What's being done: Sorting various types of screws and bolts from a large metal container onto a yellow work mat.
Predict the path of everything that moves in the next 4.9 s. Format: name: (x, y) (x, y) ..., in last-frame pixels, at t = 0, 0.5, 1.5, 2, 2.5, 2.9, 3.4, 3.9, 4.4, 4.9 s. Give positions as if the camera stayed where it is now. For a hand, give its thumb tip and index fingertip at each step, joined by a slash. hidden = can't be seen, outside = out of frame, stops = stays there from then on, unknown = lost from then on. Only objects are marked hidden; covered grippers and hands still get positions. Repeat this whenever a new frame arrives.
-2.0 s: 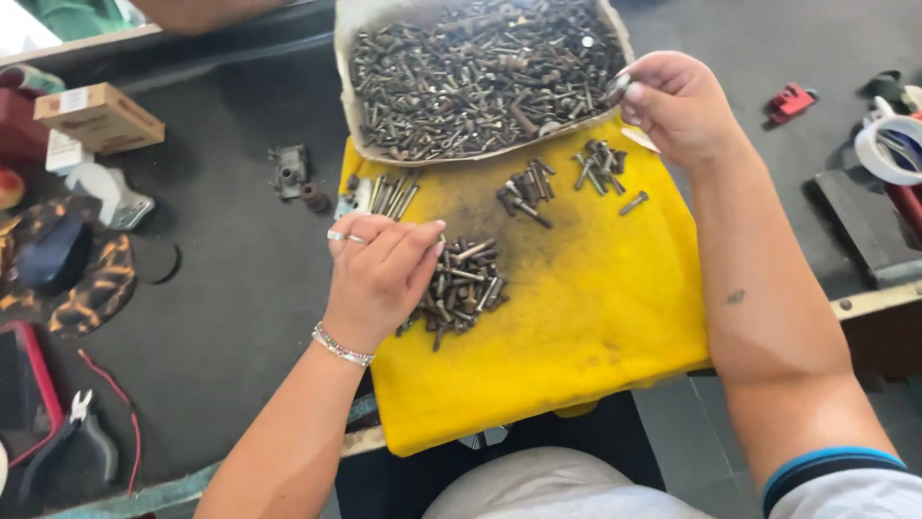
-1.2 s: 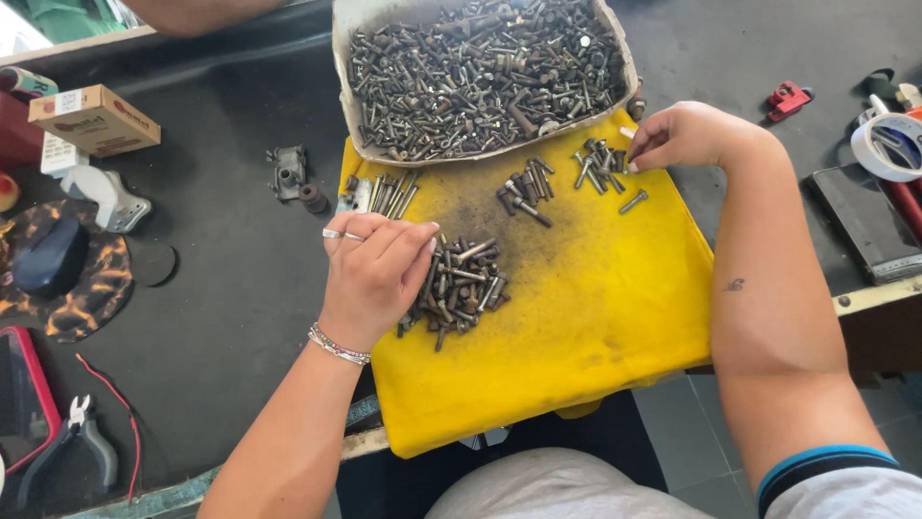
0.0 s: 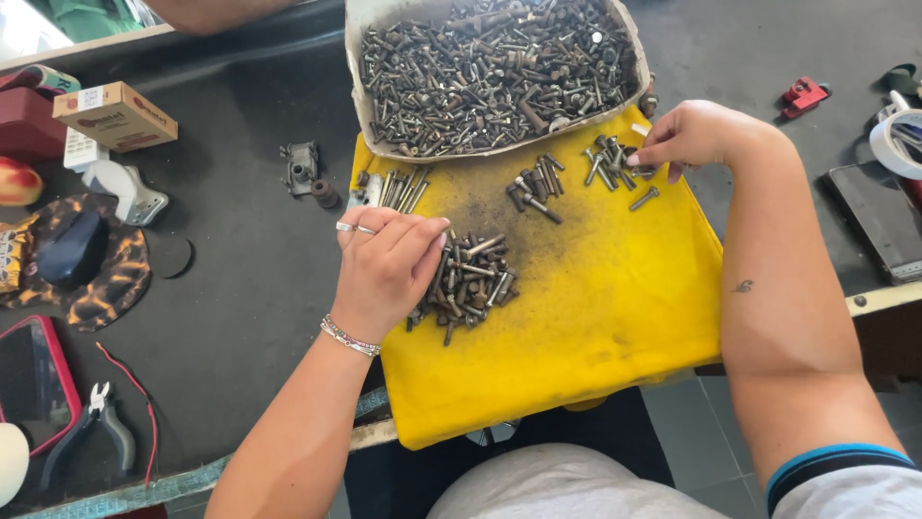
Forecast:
left hand: (435, 234)/(445, 230) (437, 235)/(445, 227) (434, 235)/(438, 218) (430, 230)/(431, 212) (435, 231)/(435, 213) (437, 236)/(440, 219) (424, 228)/(421, 211) (421, 123)/(420, 106) (426, 112)/(434, 86) (428, 109)/(453, 63)
right hand: (631, 163)/(645, 174) (640, 180)/(638, 161) (549, 185)/(556, 174) (507, 229)/(515, 223) (505, 231)/(513, 226) (507, 226)/(515, 219) stops

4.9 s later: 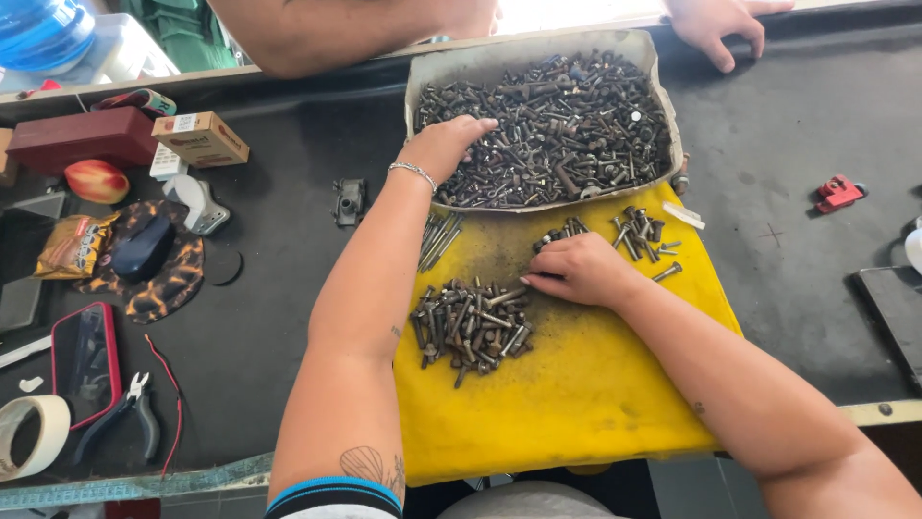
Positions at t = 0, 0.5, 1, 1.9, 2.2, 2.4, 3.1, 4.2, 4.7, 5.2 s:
short thick metal bolt: hidden hidden hidden hidden hidden hidden (475, 215) (480, 265) (475, 268) (452, 255)
left hand: (465, 161)/(493, 124) (463, 159)/(484, 123) (461, 161)/(479, 137) (459, 154)/(472, 141) (458, 157)/(467, 151) (464, 148)/(471, 149) (470, 215)/(459, 188) (473, 257)/(462, 216) (459, 250)/(475, 236) (450, 233)/(457, 239)
right hand: (527, 278)/(534, 273) (527, 279)/(533, 272) (526, 279)/(532, 273) (525, 278)/(531, 272) (524, 278)/(531, 272) (524, 278)/(531, 271) (527, 267)/(523, 248) (574, 237)/(575, 211) (561, 257)/(556, 230) (555, 266)/(550, 239)

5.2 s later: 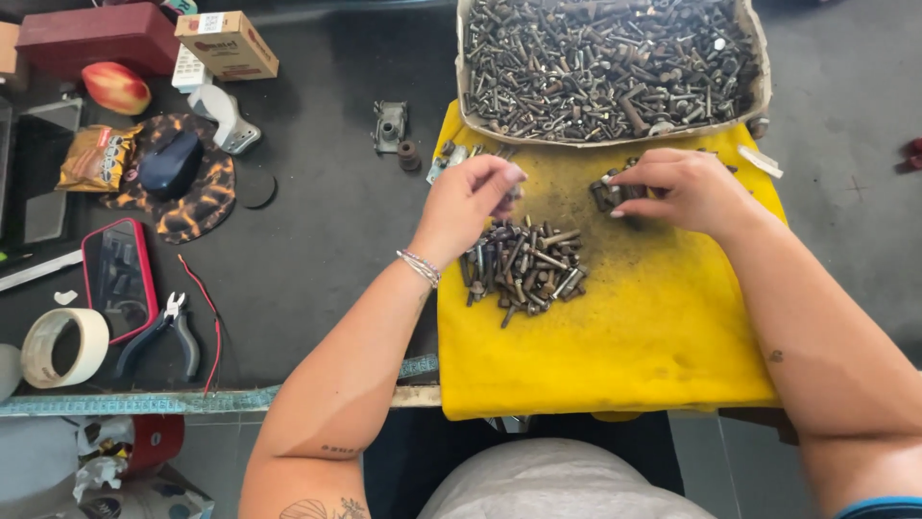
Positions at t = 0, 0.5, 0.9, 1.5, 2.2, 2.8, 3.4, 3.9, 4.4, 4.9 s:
short thick metal bolt: (513, 192) (554, 236) hidden hidden hidden hidden hidden hidden hidden hidden
left hand: (515, 167)/(519, 175) (548, 233)/(548, 223) (543, 206)/(544, 196) (533, 189)/(533, 182) (533, 203)/(528, 185) (533, 204)/(521, 200) stops
right hand: (617, 212)/(615, 182) (572, 271)/(564, 242) (575, 260)/(566, 231) (565, 236)/(547, 216) (570, 257)/(546, 216) (579, 242)/(554, 203) stops

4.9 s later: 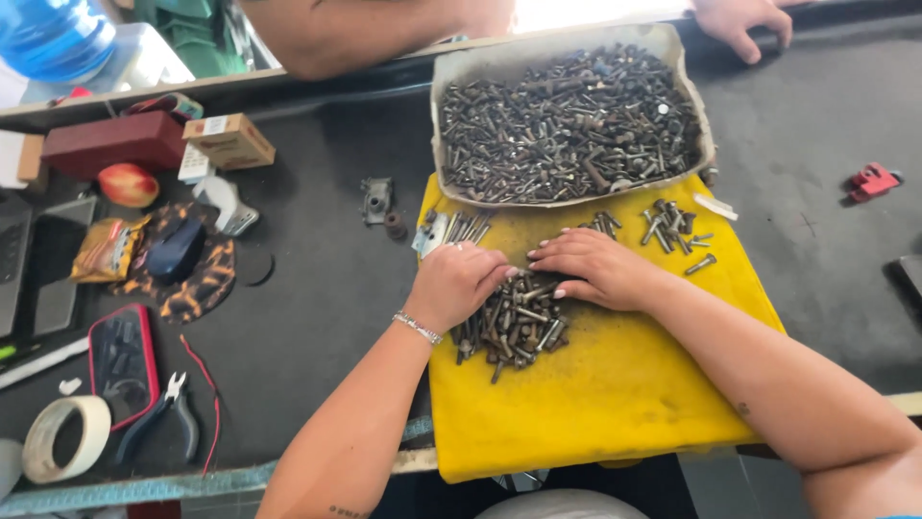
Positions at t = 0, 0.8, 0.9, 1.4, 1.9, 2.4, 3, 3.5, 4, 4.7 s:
left hand: (511, 267)/(500, 267) (512, 269)/(504, 271) (513, 269)/(505, 271) (513, 265)/(509, 263) (511, 266)/(513, 247) (509, 264)/(513, 239) (511, 266)/(516, 242) stops
right hand: (553, 297)/(533, 266) (552, 298)/(534, 267) (550, 299)/(533, 266) (550, 302)/(533, 268) (551, 301)/(534, 267) (552, 300)/(532, 267) (558, 299)/(533, 267) (558, 300)/(534, 264) (558, 298)/(534, 263) (528, 213)/(523, 192)

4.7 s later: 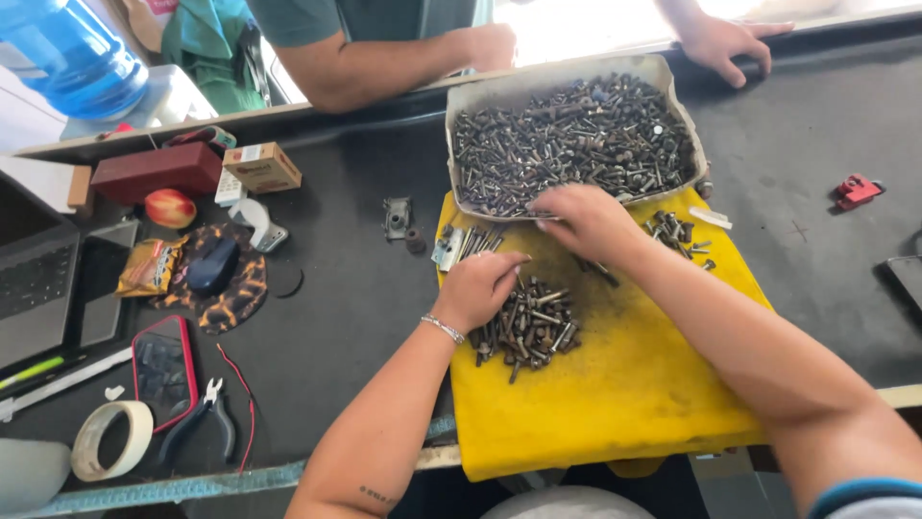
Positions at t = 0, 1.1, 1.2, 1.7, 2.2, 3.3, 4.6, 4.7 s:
right hand: (538, 226)/(533, 206) (503, 217)/(498, 201) (502, 212)/(498, 197) (505, 215)/(498, 203) (503, 202)/(500, 189) (553, 309)/(549, 299) stops

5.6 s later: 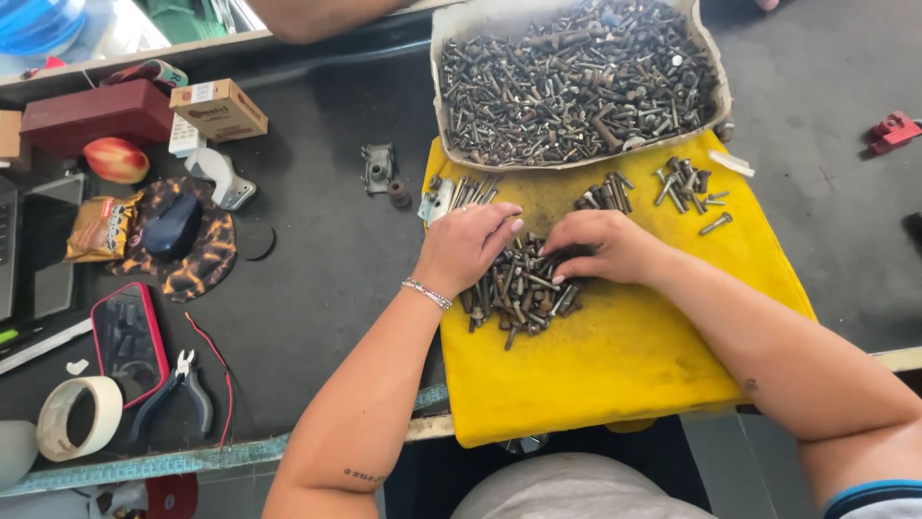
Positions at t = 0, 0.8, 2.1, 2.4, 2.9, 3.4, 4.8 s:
left hand: (517, 222)/(518, 211) (518, 224)/(520, 214) (537, 235)/(535, 208) (588, 459)/(593, 406) (511, 458)/(501, 416) (560, 426)/(569, 392) (498, 434)/(502, 420)
right hand: (551, 278)/(545, 253) (552, 247)/(541, 223) (659, 184)/(591, 167) (627, 430)/(610, 368) (737, 417)/(705, 366) (684, 411)/(674, 350) (804, 393)/(792, 382)

